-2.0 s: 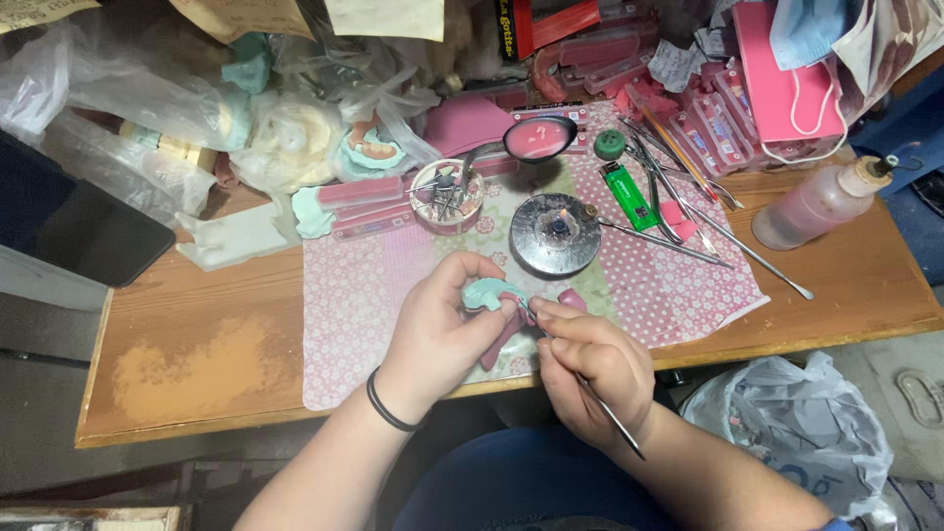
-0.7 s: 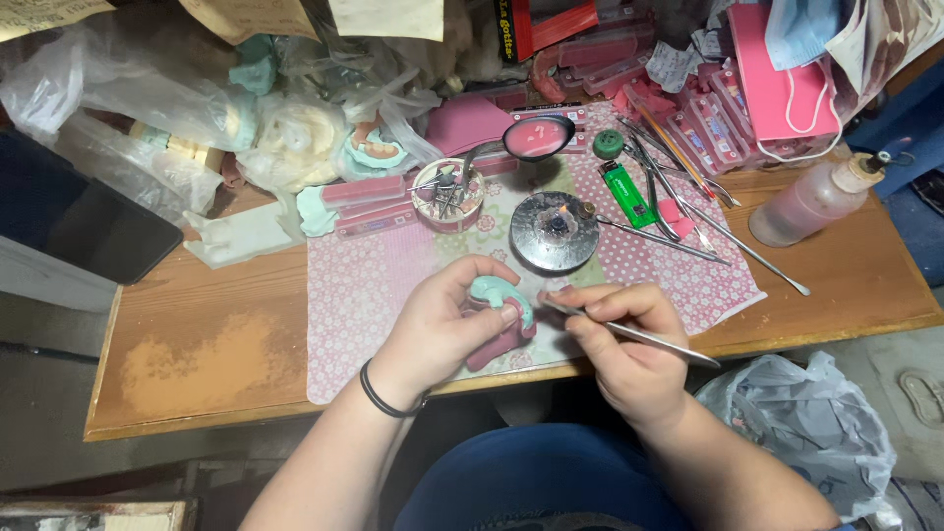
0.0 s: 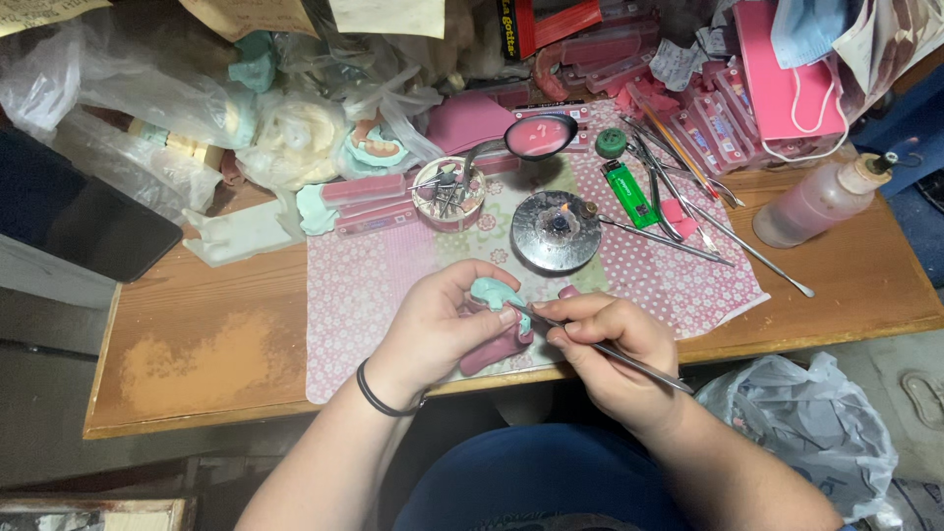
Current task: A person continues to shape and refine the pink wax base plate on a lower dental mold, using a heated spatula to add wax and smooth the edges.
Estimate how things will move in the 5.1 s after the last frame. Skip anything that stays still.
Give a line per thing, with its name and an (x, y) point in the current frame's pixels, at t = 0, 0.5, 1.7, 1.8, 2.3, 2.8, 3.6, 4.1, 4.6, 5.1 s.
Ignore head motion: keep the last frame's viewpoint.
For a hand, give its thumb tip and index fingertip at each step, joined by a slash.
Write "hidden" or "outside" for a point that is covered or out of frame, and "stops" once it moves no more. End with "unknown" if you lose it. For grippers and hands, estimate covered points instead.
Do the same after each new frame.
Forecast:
metal scalpel: (600, 345) (629, 344) (588, 328) (591, 328) (585, 332) (600, 329) (846, 262) (639, 341) (648, 343) (849, 247)
plastic alcohol torch bottle: (816, 204) (816, 204) (816, 204) (816, 204) (816, 204) (816, 204) (808, 205) (580, 315) (590, 315) (816, 201)
left hand: (515, 320)/(517, 284) (511, 316)/(509, 274) (513, 316)/(504, 265) (513, 320)/(509, 266) (513, 324)/(510, 285) (493, 293)/(492, 256) (491, 283)/(484, 247) (489, 278)/(479, 230) (493, 278)/(482, 230) (514, 300)/(507, 248)
right hand: (545, 335)/(565, 339) (575, 322)/(589, 321) (534, 321)/(568, 313) (534, 326)/(570, 313) (532, 328)/(566, 320) (550, 322)/(575, 300) (773, 228)/(860, 231) (573, 351)/(627, 333) (586, 350)/(635, 335) (781, 226)/(863, 220)

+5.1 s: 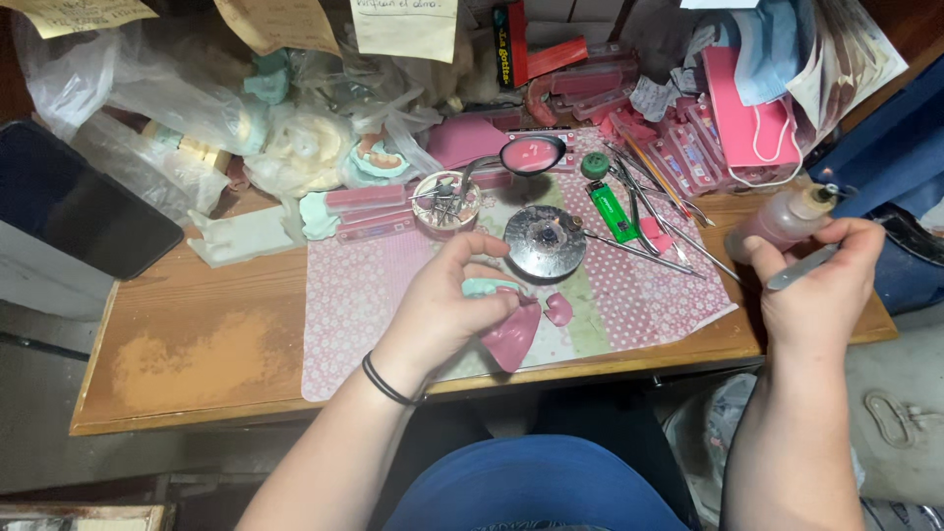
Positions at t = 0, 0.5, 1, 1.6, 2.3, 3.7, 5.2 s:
teal dental mold with pink wax plate: (506, 319) (507, 310) (506, 307) (502, 302) (497, 302) (508, 322) (513, 326)
metal scalpel: (811, 261) (698, 373) (601, 370) (557, 356) (551, 359) (606, 338) (637, 323)
left hand: (511, 302)/(505, 254) (505, 292)/(506, 254) (499, 286)/(496, 251) (502, 285)/(499, 252) (498, 286)/(493, 256) (507, 300)/(505, 267) (515, 309)/(510, 270)
right hand: (752, 242)/(822, 237) (669, 345)/(650, 294) (548, 338)/(543, 322) (518, 318)/(533, 330) (510, 311)/(527, 334) (555, 325)/(573, 331) (617, 302)/(632, 302)

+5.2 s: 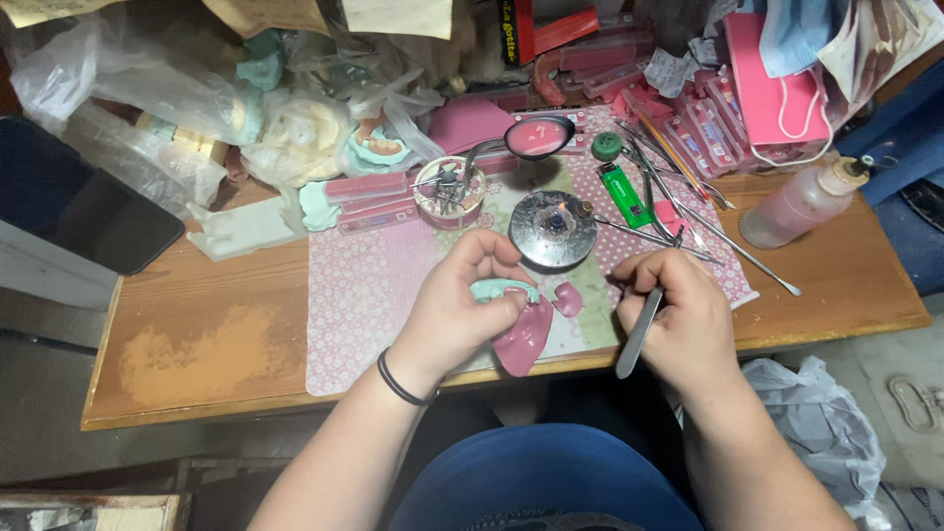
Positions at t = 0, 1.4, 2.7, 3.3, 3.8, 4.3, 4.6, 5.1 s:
teal dental mold with pink wax plate: (516, 319) (519, 318) (536, 315) (536, 294) (527, 279) (506, 266) stops
metal scalpel: (646, 314) (658, 315) (616, 344) (873, 266) (795, 295) (621, 338) (615, 345) (638, 332)
plastic alcohol torch bottle: (799, 205) (799, 205) (799, 205) (799, 205) (769, 238) (568, 301) (562, 310) (587, 295)
left hand: (518, 301)/(512, 260) (527, 310)/(518, 259) (548, 323)/(552, 282) (522, 292)/(522, 264) (517, 282)/(511, 252) (498, 280)/(469, 223) stops
right hand: (625, 292)/(641, 293) (625, 284)/(649, 286) (558, 319)/(604, 326) (820, 222)/(904, 243) (740, 269)/(822, 267) (555, 332)/(620, 324) (548, 339)/(613, 333) (578, 320)/(638, 323)

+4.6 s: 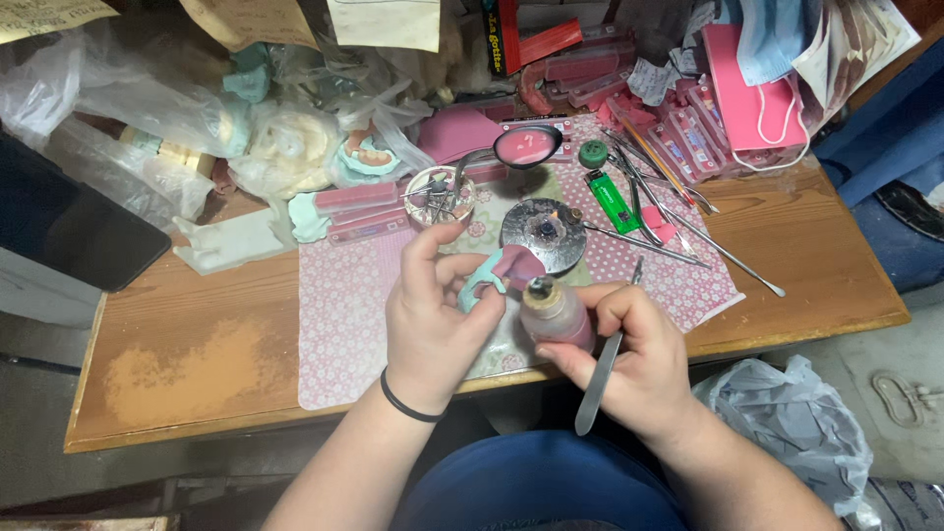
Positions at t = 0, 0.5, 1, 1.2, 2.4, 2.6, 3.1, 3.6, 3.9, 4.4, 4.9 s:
teal dental mold with pink wax plate: (501, 274) (503, 274) (500, 268) (500, 266) (516, 313) (516, 315) (521, 324) stops
metal scalpel: (609, 351) (631, 338) (638, 350) (643, 349) (823, 328) (657, 306) (622, 332) (613, 333) (609, 330) (623, 351) (625, 371)
plastic alcohol torch bottle: (556, 317) (580, 302) (587, 315) (589, 309) (809, 211) stops
left hand: (491, 290)/(457, 232) (497, 286)/(456, 233) (490, 280)/(443, 231) (493, 277)/(444, 234) (520, 308)/(522, 288) (514, 312)/(530, 297) (528, 323)/(534, 295) (527, 324)/(532, 296) (530, 322)/(534, 295) (531, 324)/(531, 295) (525, 316)/(532, 299)
right hand: (543, 346)/(607, 339) (572, 326)/(631, 329) (578, 335)/(636, 340) (577, 341)/(642, 335) (788, 280)/(744, 260) (614, 298)/(602, 280) (556, 334)/(570, 324) (553, 334)/(570, 328) (557, 331)/(574, 327) (563, 335)/(584, 338) (574, 350)/(590, 349)

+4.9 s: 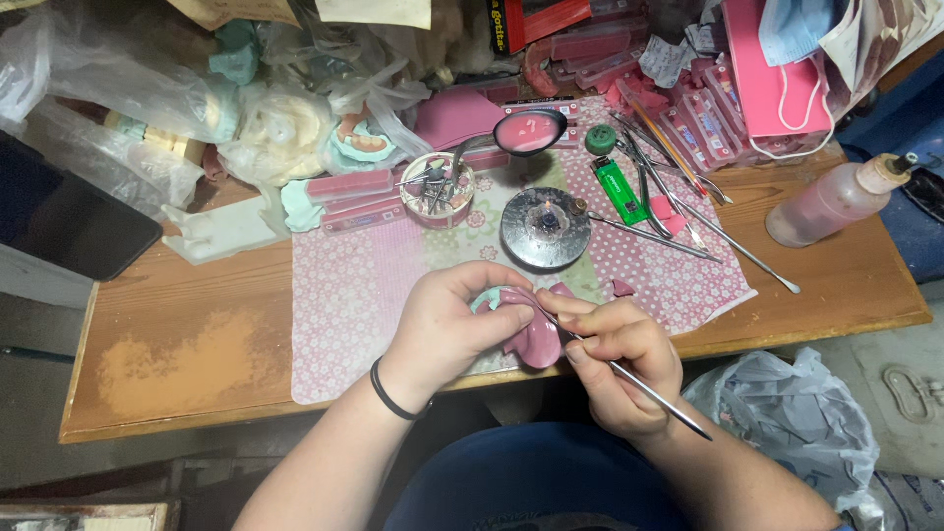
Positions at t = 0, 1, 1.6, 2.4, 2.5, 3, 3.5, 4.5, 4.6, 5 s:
teal dental mold with pink wax plate: (521, 320) (531, 304) (548, 311) (533, 294) (535, 286) (534, 287) (538, 289) (533, 295) (534, 294) (517, 280)
metal scalpel: (627, 375) (599, 336) (673, 349) (794, 297) (739, 321) (667, 342) (688, 342) (733, 360) (685, 356) (577, 335)
plastic alcohol torch bottle: (830, 204) (830, 204) (830, 204) (764, 242) (689, 284) (611, 308) (629, 304) (796, 195) stops
left hand: (523, 313)/(531, 295) (533, 312)/(529, 285) (535, 299)/(544, 274) (519, 288)/(525, 260) (519, 283)/(521, 245) (518, 288)/(497, 227) (522, 292)/(505, 229) (518, 272)/(530, 262) (517, 271)/(528, 259) (511, 261)/(517, 243)
right hand: (574, 351)/(590, 351) (545, 313)/(586, 314) (620, 301)/(678, 309) (730, 268)/(817, 270) (656, 317)/(735, 300) (598, 328)/(658, 336) (617, 324)/(679, 338) (703, 314)/(671, 280) (647, 316)/(644, 295) (539, 311)/(560, 308)

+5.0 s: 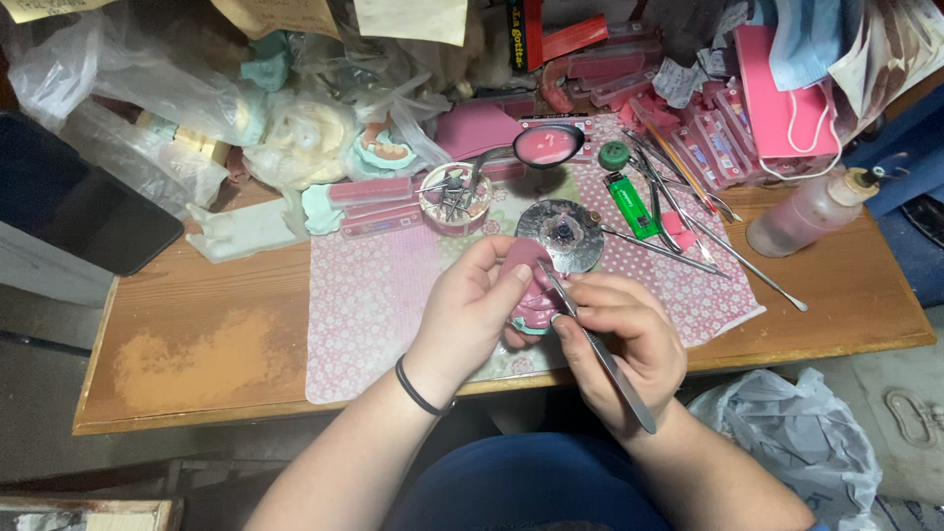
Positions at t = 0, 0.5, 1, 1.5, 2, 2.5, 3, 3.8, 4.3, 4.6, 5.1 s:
teal dental mold with pink wax plate: (531, 288) (530, 287) (530, 288) (530, 290) (532, 294) (533, 308) (534, 307) (536, 318) stops
metal scalpel: (593, 342) (595, 344) (597, 344) (601, 342) (610, 342) (623, 347) (609, 345) (612, 337) (621, 337) (626, 338) (625, 345)
left hand: (526, 269)/(532, 253) (524, 271)/(530, 250) (527, 273)/(533, 252) (520, 271)/(530, 252) (526, 276)/(535, 257) (535, 288)/(547, 265) (535, 298)/(551, 270) (538, 309)/(553, 280) (542, 313)/(557, 285) (543, 309)/(555, 287) (540, 305)/(552, 284)
right hand: (556, 317)/(577, 315) (554, 316)/(571, 315) (555, 313)/(571, 314) (559, 309)/(573, 322) (568, 303)/(583, 318) (569, 326)/(590, 331) (557, 324)/(566, 325) (557, 318)/(568, 324) (570, 322)/(583, 328) (574, 322)/(592, 333) (574, 326)/(594, 337)

